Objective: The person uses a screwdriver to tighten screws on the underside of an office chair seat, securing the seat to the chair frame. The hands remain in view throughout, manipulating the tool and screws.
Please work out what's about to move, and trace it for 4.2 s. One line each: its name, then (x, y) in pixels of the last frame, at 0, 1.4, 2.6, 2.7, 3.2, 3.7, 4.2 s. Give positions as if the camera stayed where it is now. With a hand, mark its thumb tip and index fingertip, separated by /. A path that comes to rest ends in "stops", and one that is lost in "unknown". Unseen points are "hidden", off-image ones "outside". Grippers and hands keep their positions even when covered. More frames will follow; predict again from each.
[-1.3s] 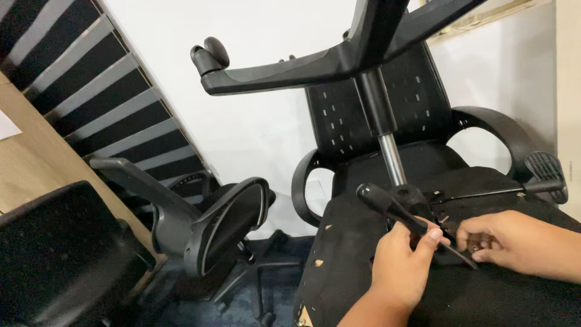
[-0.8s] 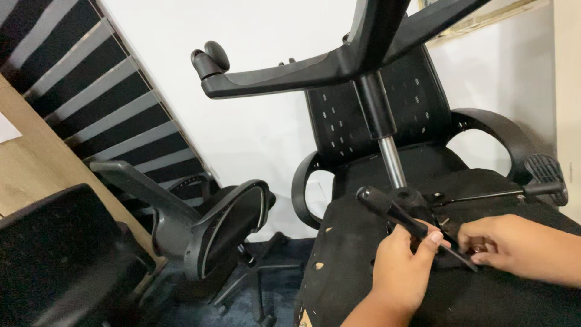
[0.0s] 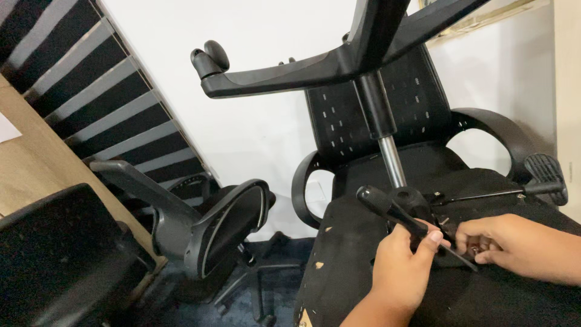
black-handled screwdriver: (414, 226) (406, 221) (455, 230) (479, 240) (476, 235) (373, 192) (327, 187)
left hand: (437, 231)/(436, 235) (423, 222)/(420, 228) (469, 248)/(455, 229) (482, 270)/(466, 229) (428, 315)/(376, 257) (365, 285)/(332, 255) (354, 266)/(328, 244)
right hand: (479, 263)/(469, 257) (456, 274)/(453, 260) (484, 209)/(461, 192) (494, 197)/(469, 192) (479, 191)/(473, 195) (367, 148)/(365, 160) (320, 151)/(327, 162)

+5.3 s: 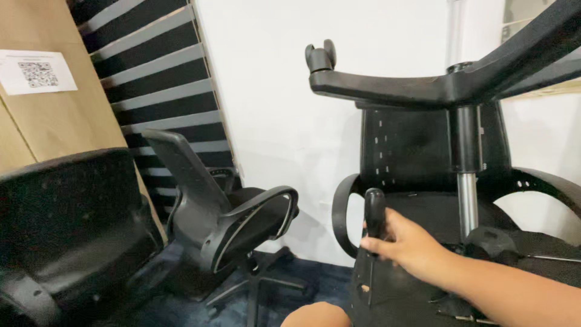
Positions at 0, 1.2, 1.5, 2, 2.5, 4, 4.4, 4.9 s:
black-handled screwdriver: (374, 242) (385, 249) (389, 250) (362, 250) (363, 254) (354, 258) stops
left hand: outside/(351, 321) (358, 326)/(355, 326) outside/(349, 318) (358, 324)/(352, 320) (363, 317)/(357, 317) (306, 166)/(322, 160) (340, 176)/(354, 206) (344, 176)/(358, 203)
right hand: (362, 237)/(366, 225) (368, 279)/(370, 279) (369, 280)/(370, 280) (352, 282)/(354, 279) (354, 292)/(358, 287) (352, 309)/(354, 304) (353, 320)/(362, 319) (360, 324)/(372, 325)

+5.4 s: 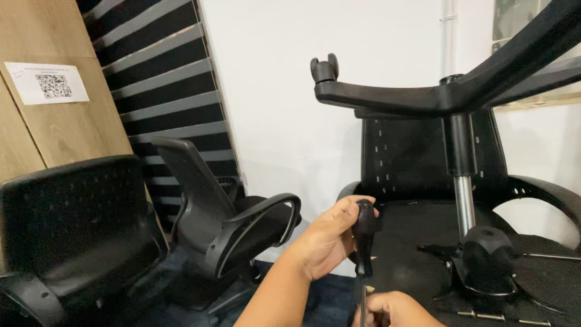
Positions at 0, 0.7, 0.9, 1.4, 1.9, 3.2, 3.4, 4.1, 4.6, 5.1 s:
black-handled screwdriver: (364, 267) (359, 265) (350, 262) (358, 268) (363, 265) (335, 256) (336, 256) (337, 255) (339, 256) (350, 261)
left hand: (358, 200)/(375, 200) (358, 212)/(365, 202) (365, 216)/(358, 203) (344, 199)/(358, 200) (356, 217)/(375, 201) (330, 201)/(336, 196) (331, 202)/(336, 197) (330, 203)/(336, 198) (332, 203)/(338, 198) (336, 205)/(350, 201)

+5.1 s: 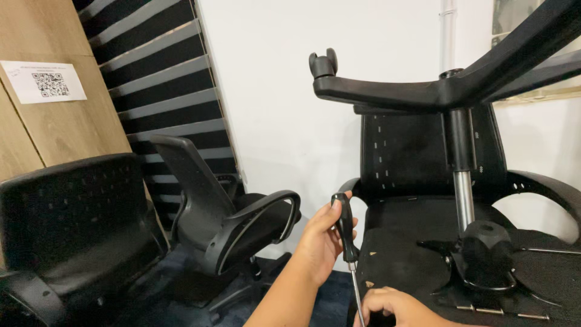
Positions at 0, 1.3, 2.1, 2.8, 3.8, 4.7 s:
left hand: (336, 200)/(350, 197) (327, 202)/(352, 191) (328, 201)/(354, 191) (348, 204)/(342, 202) (324, 187)/(345, 196) (317, 186)/(350, 189)

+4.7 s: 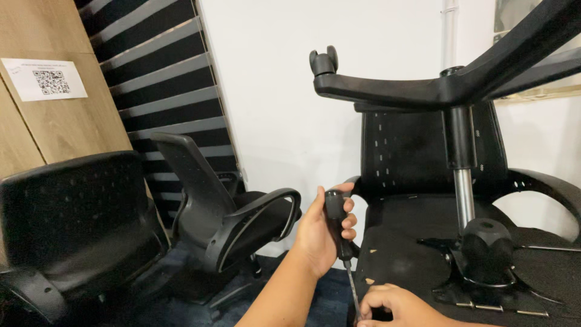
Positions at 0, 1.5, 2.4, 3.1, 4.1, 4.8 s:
black-handled screwdriver: (345, 253) (333, 258) stops
left hand: (317, 184)/(350, 187) (308, 179)/(332, 193) stops
right hand: (361, 326)/(365, 320) outside/(366, 326) outside outside outside outside

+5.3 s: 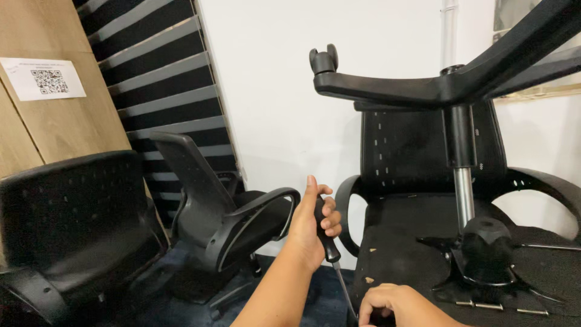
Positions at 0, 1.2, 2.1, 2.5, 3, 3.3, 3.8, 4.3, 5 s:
black-handled screwdriver: (332, 255) (341, 259) (348, 255) (348, 252) (350, 253) (350, 255) (351, 255) (343, 253) (350, 252)
left hand: (308, 177)/(328, 192) (325, 178)/(330, 197) (327, 181)/(346, 193) (339, 180)/(344, 193) (341, 180)/(347, 195) (344, 181)/(350, 195) (327, 175)/(359, 189) (340, 185)/(335, 187) (335, 175)/(347, 184)
right hand: outside/(367, 325) outside/(365, 322) (361, 323)/(365, 320) stops

